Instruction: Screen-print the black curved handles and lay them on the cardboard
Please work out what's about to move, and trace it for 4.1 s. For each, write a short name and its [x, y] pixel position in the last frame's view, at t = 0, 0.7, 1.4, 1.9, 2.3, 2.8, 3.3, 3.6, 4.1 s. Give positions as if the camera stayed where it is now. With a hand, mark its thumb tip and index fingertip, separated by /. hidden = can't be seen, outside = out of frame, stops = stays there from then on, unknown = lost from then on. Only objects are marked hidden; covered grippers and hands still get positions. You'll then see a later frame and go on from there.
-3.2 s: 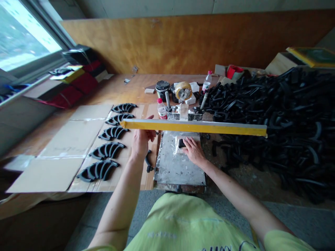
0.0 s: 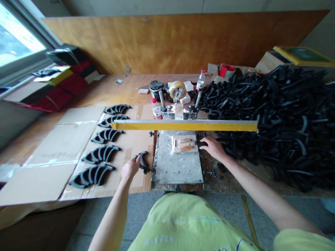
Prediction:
screen-printing frame with green mesh: [183, 125] [188, 125] [180, 157] [180, 157] [180, 157] [186, 126] [186, 126] [186, 126] [183, 150]
small wooden squeegee: [179, 111] [179, 111] [177, 129] [174, 141] [176, 114] stops
black curved handle: [204, 144] [181, 143] hidden hidden hidden [182, 143] [129, 171] [135, 168] hidden
black curved handle: hidden hidden hidden hidden hidden hidden [212, 141] [187, 143] hidden
left hand: [143, 155]/[141, 162] [140, 120]/[148, 121] [158, 156]/[157, 151] [158, 156]/[157, 151] [150, 148]/[154, 146] [163, 142]/[169, 143] [130, 168]/[136, 175] [136, 153]/[137, 161] [143, 137]/[153, 137]
right hand: [202, 147]/[200, 143] [182, 145]/[178, 144] [179, 130]/[178, 128] [183, 142]/[179, 143] [183, 121]/[181, 113] [184, 147]/[183, 144] [209, 147]/[209, 147] [192, 145]/[188, 142] unknown

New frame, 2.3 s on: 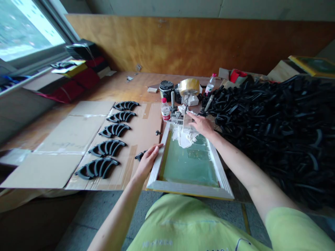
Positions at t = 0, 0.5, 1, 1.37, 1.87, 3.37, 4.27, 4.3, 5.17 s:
screen-printing frame with green mesh: [188, 159] [199, 128] [199, 128] [199, 128] [191, 152] [196, 137] [186, 125] [186, 125] [192, 139]
black curved handle: hidden [188, 145] [134, 167] [140, 165] hidden hidden [137, 161] stops
black curved handle: hidden hidden [218, 146] [194, 145] hidden hidden [134, 169] [134, 168] [131, 168]
black curved handle: hidden hidden hidden hidden hidden [218, 122] [227, 152] [227, 152] hidden
left hand: [159, 147]/[162, 145] [172, 142]/[177, 144] [134, 165]/[140, 172] [142, 151]/[142, 158] [154, 135]/[163, 136] [151, 125]/[161, 126] [132, 169]/[137, 176] [133, 168]/[137, 176] [151, 129]/[161, 132]
right hand: [192, 123]/[190, 114] [191, 149]/[190, 146] [215, 152]/[214, 151] [198, 148]/[194, 145] unknown

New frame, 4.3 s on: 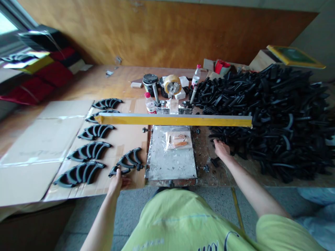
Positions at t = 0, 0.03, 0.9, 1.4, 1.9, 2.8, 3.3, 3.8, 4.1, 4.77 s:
screen-printing frame with green mesh: [174, 120] [174, 120] [180, 133] [176, 151] [176, 152] [196, 114] stops
small wooden squeegee: [174, 107] [174, 107] [174, 107] [172, 125] [173, 140] [174, 105] stops
black curved handle: [121, 169] [122, 169] [117, 170] [117, 170] [117, 170] [117, 170] [117, 170] [117, 170] [117, 170] [111, 167]
black curved handle: [215, 142] [214, 142] hidden hidden hidden [176, 138] [115, 183] [114, 180] [114, 178] [108, 175]
black curved handle: hidden hidden hidden hidden hidden hidden hidden [181, 138] [172, 140] [177, 140]
left hand: [120, 170]/[126, 177] [121, 169]/[126, 177] [129, 127]/[143, 129] [152, 154]/[150, 148] [151, 154]/[151, 149] [150, 134]/[158, 136] [115, 181]/[126, 180] unknown
right hand: [219, 147]/[215, 142] [219, 147]/[215, 142] [187, 140]/[182, 137] [174, 128]/[172, 126] [178, 139]/[174, 140] [177, 143]/[177, 141] [211, 147]/[206, 149] [183, 142]/[180, 140] [168, 145]/[164, 143] [124, 169]/[124, 170]

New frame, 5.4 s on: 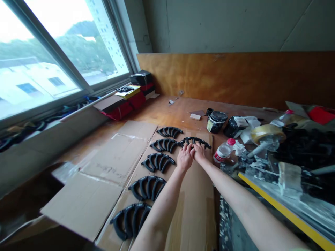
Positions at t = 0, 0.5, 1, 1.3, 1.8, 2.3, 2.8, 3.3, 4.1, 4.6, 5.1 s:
screen-printing frame with green mesh: [293, 206] [293, 206] [293, 206] [293, 206] [284, 196] outside outside outside hidden hidden outside
small wooden squeegee: [289, 177] [289, 177] [289, 177] [289, 177] [289, 177] outside outside hidden hidden hidden hidden
black curved handle: [206, 146] [200, 137] [202, 140] stops
black curved handle: [199, 143] [195, 135] [197, 139] stops
black curved handle: [194, 141] [190, 134] [192, 138] stops
black curved handle: [285, 234] [285, 234] [285, 234] [285, 234] [285, 234] hidden hidden hidden [239, 244] [221, 250] [221, 250]
left hand: [193, 150]/[193, 146] [190, 168]/[189, 161] [191, 168]/[189, 163] [192, 183]/[190, 178] [284, 224]/[262, 196] outside/[232, 223] outside/[235, 227] outside/[250, 235] [245, 241]/[237, 243] [232, 217]/[221, 211] outside/[274, 247]
right hand: [192, 148]/[191, 148] [184, 143]/[187, 138] [203, 209]/[199, 207] outside/[331, 245] outside [302, 210]/[294, 192] outside [295, 206]/[290, 185] outside outside/[308, 239] outside/[325, 217]

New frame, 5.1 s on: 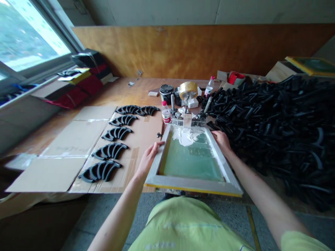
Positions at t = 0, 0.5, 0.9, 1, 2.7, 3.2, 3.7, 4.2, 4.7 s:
screen-printing frame with green mesh: [191, 158] [186, 159] [187, 159] [187, 159] [196, 125] [188, 159] stops
small wooden squeegee: [187, 121] [184, 143] [185, 147] [186, 145] [186, 113] [186, 113] [187, 139] [187, 141] [184, 118]
left hand: [159, 144]/[164, 144] [165, 157]/[164, 151] [166, 157]/[164, 152] [165, 156]/[164, 151] [148, 127]/[155, 131] [162, 153]/[163, 148] [166, 157]/[164, 152] [166, 157]/[165, 152] [158, 147]/[162, 145]
right hand: [209, 134]/[206, 132] [189, 144]/[187, 147] [190, 147]/[187, 149] [188, 147]/[184, 146] [196, 148]/[192, 146] [208, 128]/[206, 122] [192, 140]/[189, 139] [191, 143]/[188, 144] [194, 121]/[193, 111]

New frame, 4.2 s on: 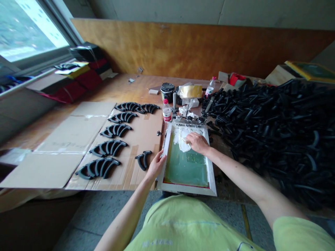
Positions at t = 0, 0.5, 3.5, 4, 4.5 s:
screen-printing frame with green mesh: [187, 158] [190, 159] [206, 124] stops
small wooden squeegee: [187, 140] [187, 115] stops
white tissue: hidden hidden [197, 112] [201, 110] [216, 121]
left hand: [166, 156]/[165, 151] [159, 146]/[163, 144] unknown
right hand: [192, 143]/[189, 144] [195, 121]/[195, 111] unknown

